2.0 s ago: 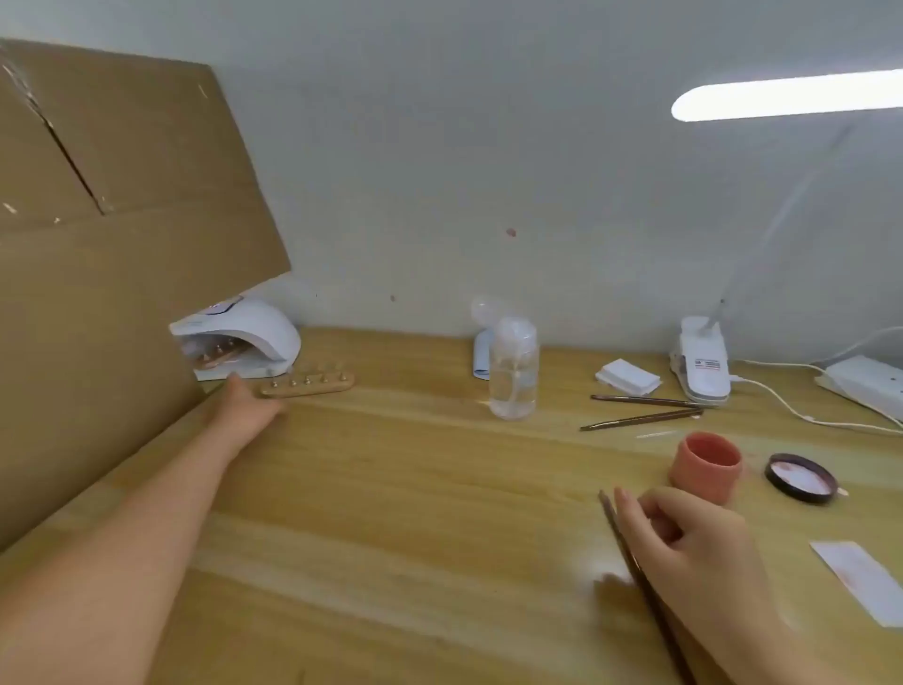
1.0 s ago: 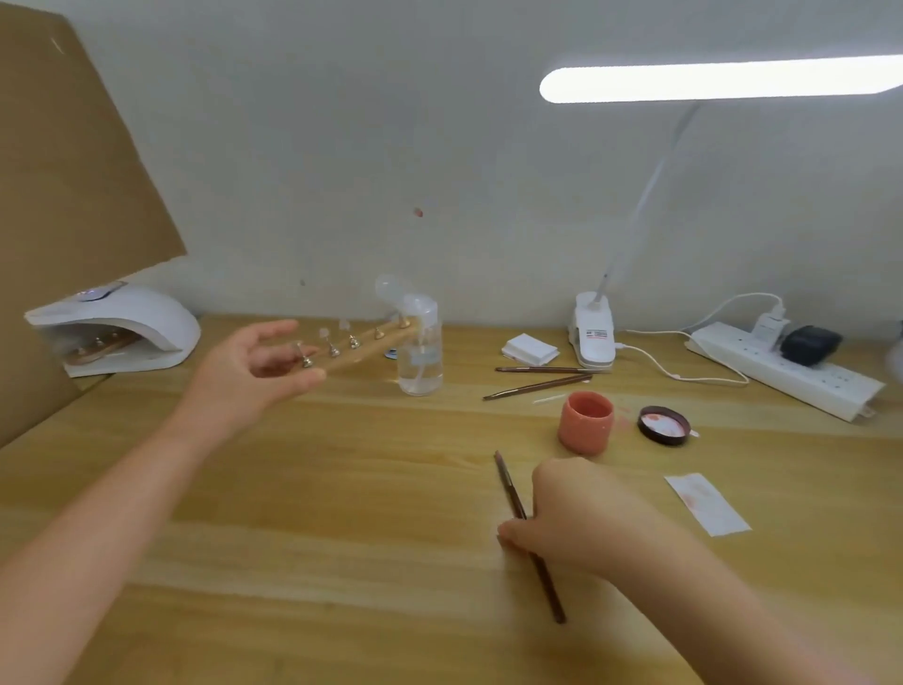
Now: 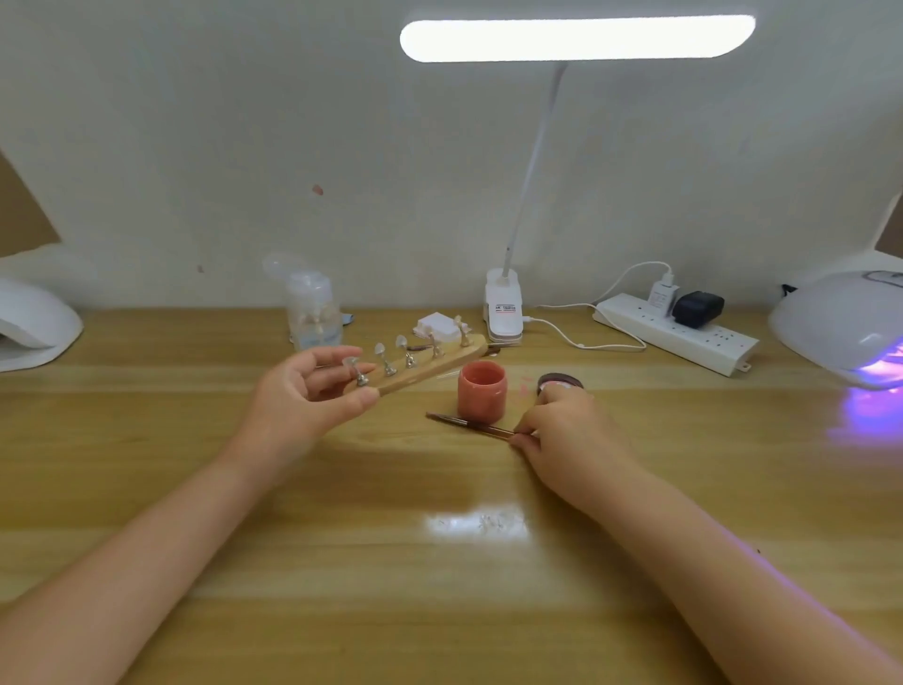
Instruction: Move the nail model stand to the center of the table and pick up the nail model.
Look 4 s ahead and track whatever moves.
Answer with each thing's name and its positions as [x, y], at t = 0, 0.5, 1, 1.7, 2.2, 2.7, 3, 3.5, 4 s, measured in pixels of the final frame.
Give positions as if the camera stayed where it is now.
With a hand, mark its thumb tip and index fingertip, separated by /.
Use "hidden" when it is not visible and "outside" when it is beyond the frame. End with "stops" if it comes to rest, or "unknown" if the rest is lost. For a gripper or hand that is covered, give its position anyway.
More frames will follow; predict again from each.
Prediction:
wooden nail model stand: [419, 370] [463, 457] [463, 460] [463, 460] [466, 455] [473, 452] stops
brown nail brush: [504, 435] [517, 370] [482, 396] [368, 404] [440, 306] [468, 329] [427, 313] [411, 328] [364, 359]
nail model on metal peg: [463, 332] [525, 447] [523, 442] stops
nail model on metal peg: [435, 345] [494, 443] stops
left hand: [374, 403]/[363, 355] [424, 476]/[414, 410] [434, 439]/[417, 351] [393, 388]/[412, 379] [449, 315]/[454, 325] [468, 351]/[472, 358] [436, 318]/[440, 324] [422, 330]/[426, 334] [381, 348]/[385, 339]
right hand: [510, 429]/[514, 424] [530, 386]/[530, 390] [489, 406]/[487, 415] [498, 480]/[513, 414] [494, 470]/[511, 432] [502, 464]/[517, 430] [501, 463]/[517, 430] [502, 462]/[516, 430] [515, 441]/[523, 441]

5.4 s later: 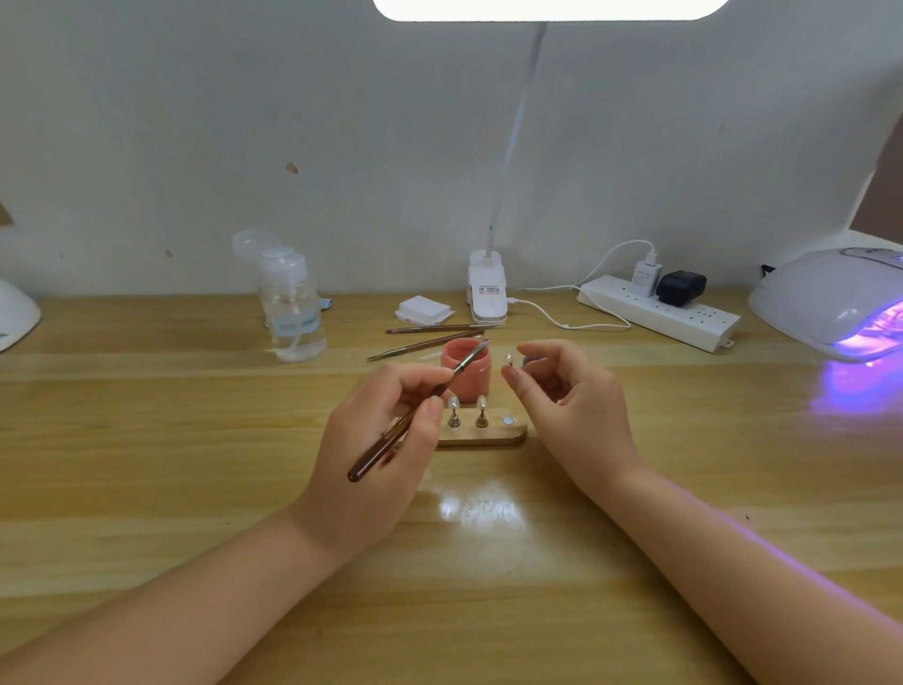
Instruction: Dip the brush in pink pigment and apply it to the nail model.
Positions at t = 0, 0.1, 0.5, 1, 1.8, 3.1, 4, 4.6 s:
brown nail brush: [419, 411] [427, 413] [434, 419] [433, 411] [430, 414] [437, 307] [363, 324] [426, 413]
left hand: [439, 396]/[457, 371] [445, 402]/[463, 370] [449, 407]/[471, 386] [450, 405]/[468, 380] [447, 403]/[464, 383] [440, 306]/[449, 319] [369, 317]/[386, 321] [445, 397]/[462, 386]
right hand: [505, 371]/[511, 352] [503, 375]/[504, 365] [506, 376]/[501, 359] [509, 375]/[502, 362] [509, 374]/[501, 364] [512, 373]/[506, 369] stops

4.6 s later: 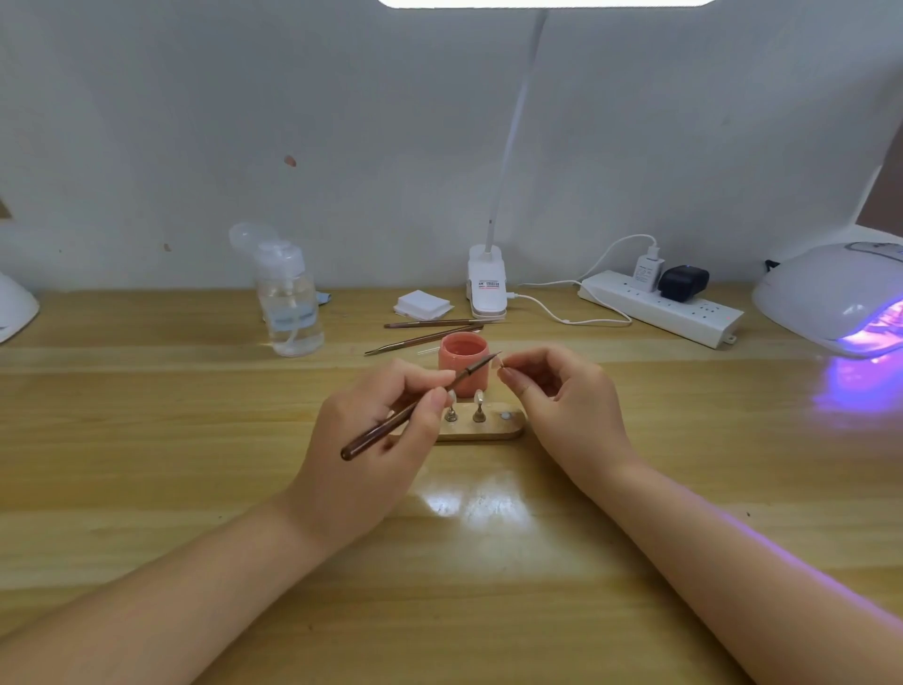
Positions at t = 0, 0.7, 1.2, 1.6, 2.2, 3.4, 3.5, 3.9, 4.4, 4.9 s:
brown nail brush: [420, 405] [411, 419] [417, 403] [420, 405] [420, 409] [420, 416] [426, 406] [422, 398] [417, 410] [396, 360]
nail model on metal peg: [498, 364] [499, 364] [499, 363] [499, 362] [502, 362] [507, 360] [507, 360] [504, 359] [512, 356] [517, 328]
left hand: [440, 390]/[458, 379] [430, 393]/[450, 392] [431, 384]/[451, 381] [434, 391]/[456, 379] [436, 393]/[456, 382] [437, 396]/[459, 386] [444, 392]/[463, 376] [441, 385]/[457, 373] [433, 392]/[454, 387] [403, 336]/[435, 327]
right hand: [503, 373]/[501, 365] [503, 374]/[499, 364] [502, 374]/[496, 365] [501, 374]/[497, 370] [503, 371]/[500, 367] [508, 369]/[505, 363] [509, 369]/[506, 364] [505, 370]/[503, 365] [508, 367]/[508, 361] [516, 339]/[514, 328]

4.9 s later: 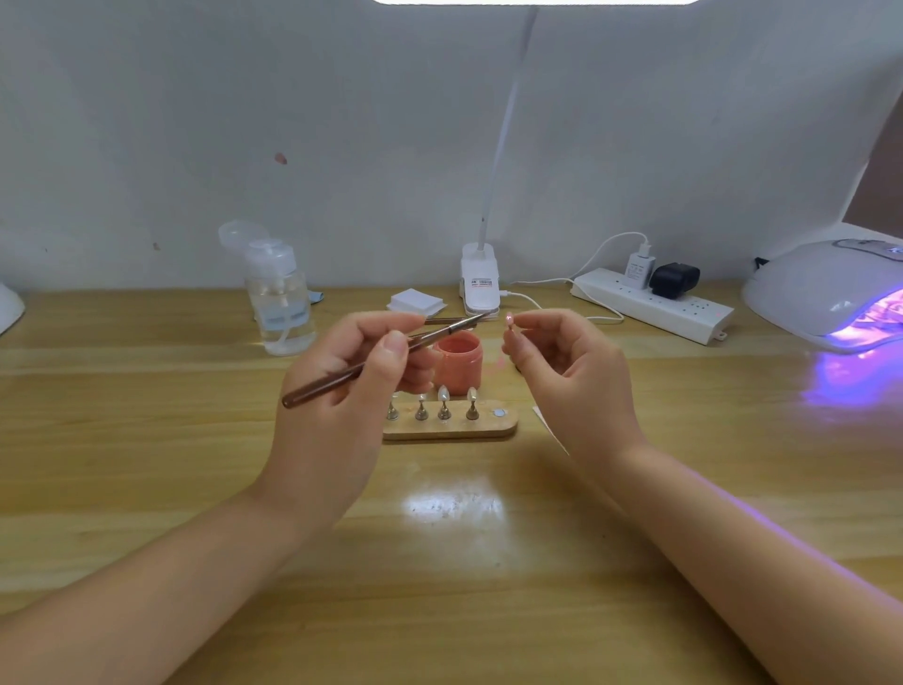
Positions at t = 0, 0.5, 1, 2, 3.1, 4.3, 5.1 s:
brown nail brush: [388, 357] [403, 383] [413, 384] [365, 361] [386, 348] [363, 309] [375, 349]
nail model on metal peg: [509, 325] [512, 324] [513, 325] [500, 398] hidden hidden hidden
nail model on metal peg: [473, 404] [473, 404] [473, 404] [473, 404] [486, 394] [486, 390] [488, 371]
left hand: [395, 333]/[427, 324] [429, 359]/[455, 359] [432, 362]/[466, 359] [364, 345]/[388, 336] [394, 333]/[411, 332] [369, 313]/[383, 313] [404, 334]/[410, 317]
right hand: [508, 336]/[506, 325] [512, 337]/[507, 324] [511, 340]/[509, 331] [482, 406]/[493, 394] [489, 387]/[485, 393] [491, 399]/[490, 404] [492, 380]/[488, 375]

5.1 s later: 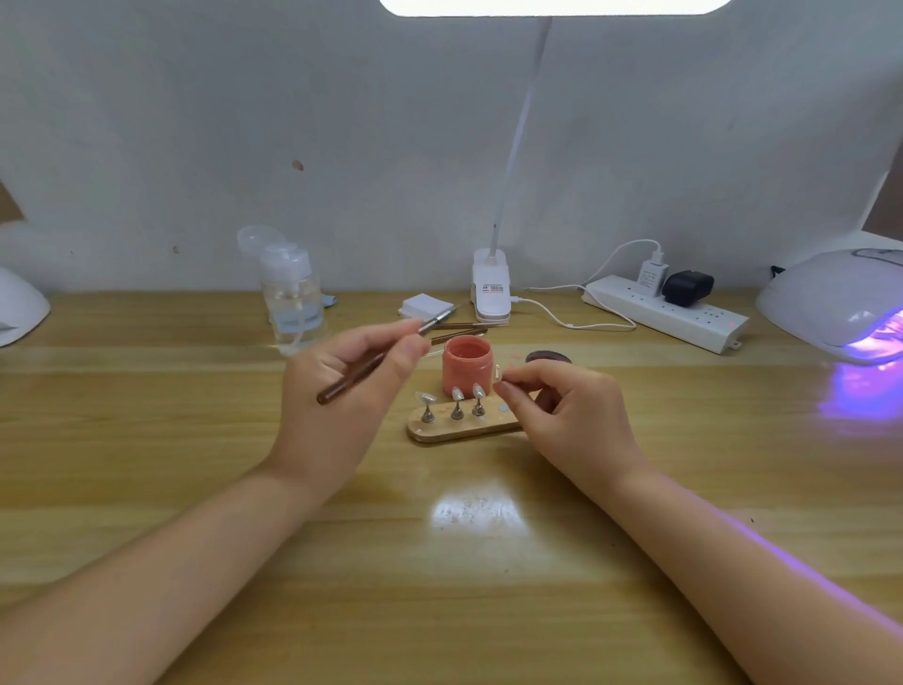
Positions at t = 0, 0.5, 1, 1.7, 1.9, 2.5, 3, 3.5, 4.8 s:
brown nail brush: [388, 353] [438, 409] [441, 418] [437, 423] [439, 412] [434, 421] [444, 412] [445, 406] [434, 416]
nail model on metal peg: [499, 377] [509, 365] [511, 364] [513, 366] [514, 364] [518, 365] [518, 364] [518, 363] [526, 356]
left hand: [416, 339]/[423, 322] [456, 391]/[477, 368] [459, 401]/[480, 386] [458, 403]/[477, 396] [457, 398]/[479, 382] [456, 401]/[481, 392] [465, 401]/[488, 386] [466, 395]/[486, 368] [452, 402]/[476, 387]
right hand: [503, 386]/[499, 381] [514, 375]/[512, 368] [515, 375]/[512, 370] [514, 377]/[511, 371] [514, 377]/[512, 370] [517, 375]/[514, 368] [514, 374]/[515, 370] [513, 371]/[514, 370] [526, 359]/[525, 361]

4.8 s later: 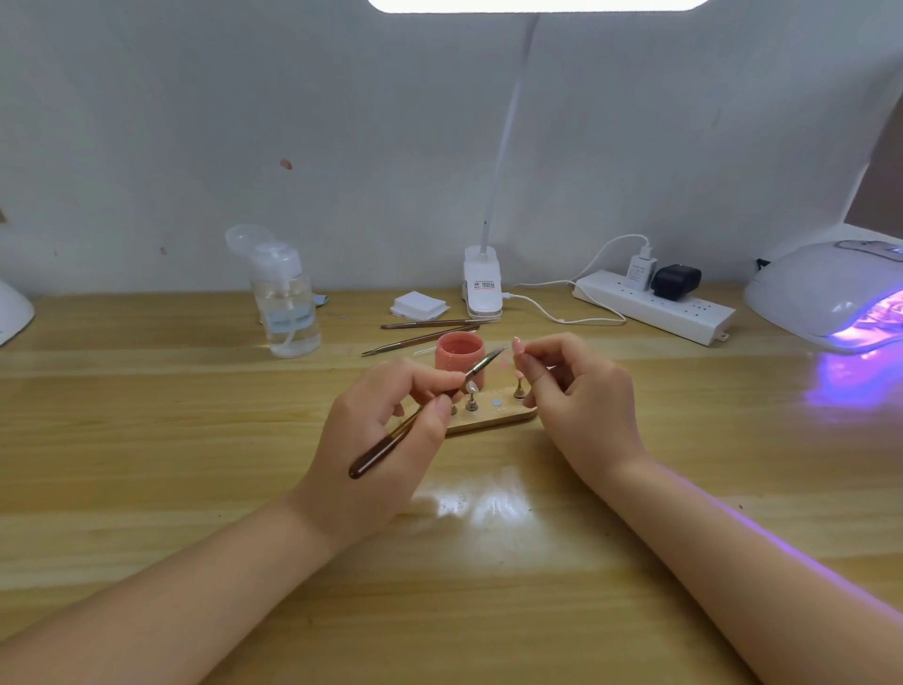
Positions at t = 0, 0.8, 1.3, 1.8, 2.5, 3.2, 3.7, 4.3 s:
brown nail brush: [427, 411] [420, 401] [413, 419] [423, 404] [409, 401] [369, 375] stops
nail model on metal peg: [518, 350] [500, 378] [503, 368] [504, 366] [497, 381] [498, 391] stops
left hand: [445, 396]/[469, 381] [440, 387]/[460, 367] [432, 398]/[453, 395] [443, 389]/[459, 383] [421, 380]/[445, 377] [375, 356]/[397, 350] [372, 358]/[395, 354] [377, 352]/[397, 348]
right hand: [517, 354]/[517, 356] [500, 384]/[501, 392] [500, 374]/[502, 377] [500, 373]/[500, 377] [499, 382]/[496, 390] [546, 306]/[506, 267] [510, 313]/[482, 296] [507, 316]/[486, 290]

